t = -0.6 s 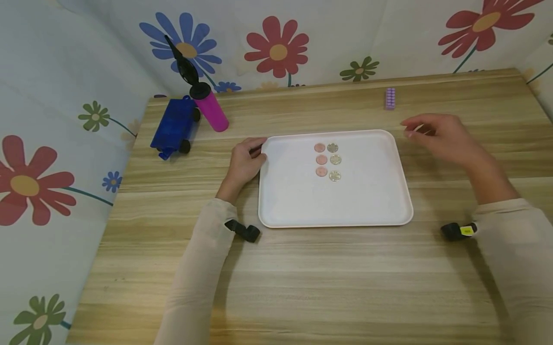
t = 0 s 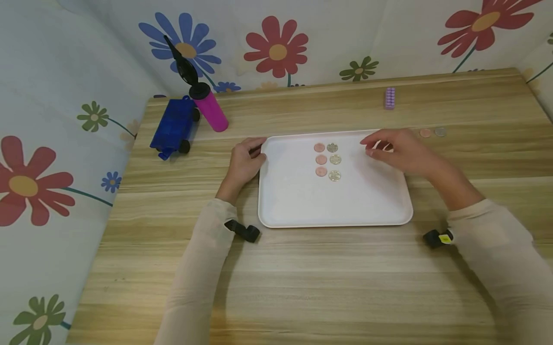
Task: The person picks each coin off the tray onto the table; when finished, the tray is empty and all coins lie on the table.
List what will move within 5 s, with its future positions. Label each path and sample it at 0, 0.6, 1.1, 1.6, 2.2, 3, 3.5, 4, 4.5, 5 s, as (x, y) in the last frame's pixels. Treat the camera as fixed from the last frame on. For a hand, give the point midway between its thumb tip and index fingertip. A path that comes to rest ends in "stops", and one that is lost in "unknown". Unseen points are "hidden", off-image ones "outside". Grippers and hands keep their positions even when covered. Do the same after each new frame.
gold coin: (334, 175) (334, 175) (334, 175) (335, 176) (335, 174) (339, 170) (344, 166) (349, 160) (362, 153) (386, 149)
right hand: (358, 151) (330, 173) (327, 176) (327, 177) (328, 176) (329, 175) (336, 169) (342, 162) (353, 156) (375, 152)

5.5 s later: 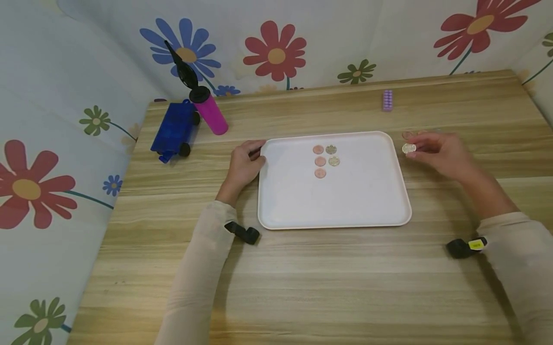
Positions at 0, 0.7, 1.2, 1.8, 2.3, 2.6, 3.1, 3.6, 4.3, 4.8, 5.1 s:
right hand: (396, 149) (405, 148) (405, 147) (406, 145) (391, 144) (373, 146) (351, 153) (335, 161) (329, 163) stops

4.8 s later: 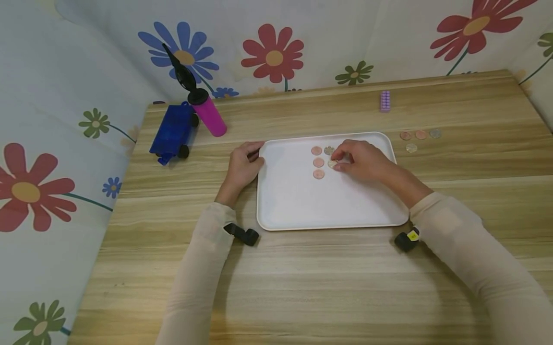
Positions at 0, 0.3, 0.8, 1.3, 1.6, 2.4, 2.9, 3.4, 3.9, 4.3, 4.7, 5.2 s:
gold coin: (332, 163) (334, 163) (335, 163) (336, 162) (339, 160) (343, 156) (348, 154) (351, 152) (357, 150) (364, 147) (375, 144) (388, 143)
right hand: (328, 164) (328, 164) (326, 165) (328, 165) (330, 162) (335, 159) (341, 157) (343, 155) (349, 151) (356, 149) (367, 146) (379, 146)

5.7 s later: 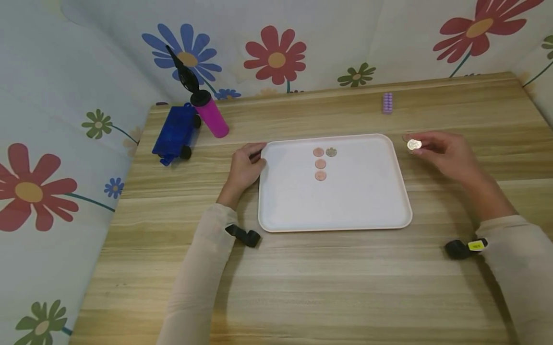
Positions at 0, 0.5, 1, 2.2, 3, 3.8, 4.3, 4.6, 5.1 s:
gold coin: (414, 145) (433, 146) (432, 147) (428, 148) stops
right hand: (403, 145) (422, 148) (423, 148) (419, 147) (411, 142) (350, 150) (329, 154) stops

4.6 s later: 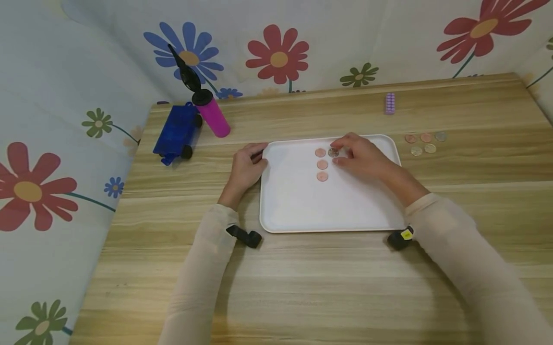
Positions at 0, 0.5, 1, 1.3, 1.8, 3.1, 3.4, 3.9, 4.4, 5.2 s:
gold coin: (333, 152) (333, 154) (334, 155) (334, 154) (335, 156) (344, 151) (348, 149) (366, 143) (383, 139) (431, 140)
right hand: (327, 154) (327, 155) (328, 156) (327, 156) (327, 159) (336, 152) (340, 150) (358, 145) (374, 140) (421, 143)

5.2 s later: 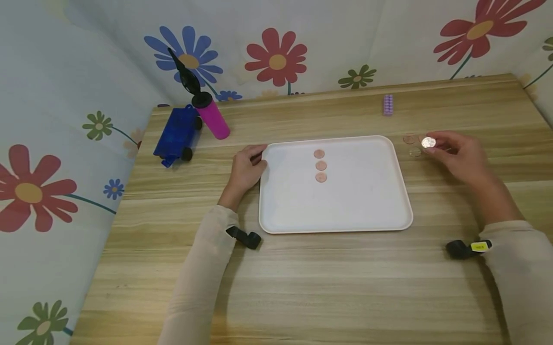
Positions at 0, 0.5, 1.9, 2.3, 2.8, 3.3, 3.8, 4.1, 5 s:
gold coin: (428, 142) (449, 148) stops
right hand: (418, 144) (438, 148) (436, 147) (428, 149) (406, 149) (373, 155) (340, 165) (329, 174) (316, 177)

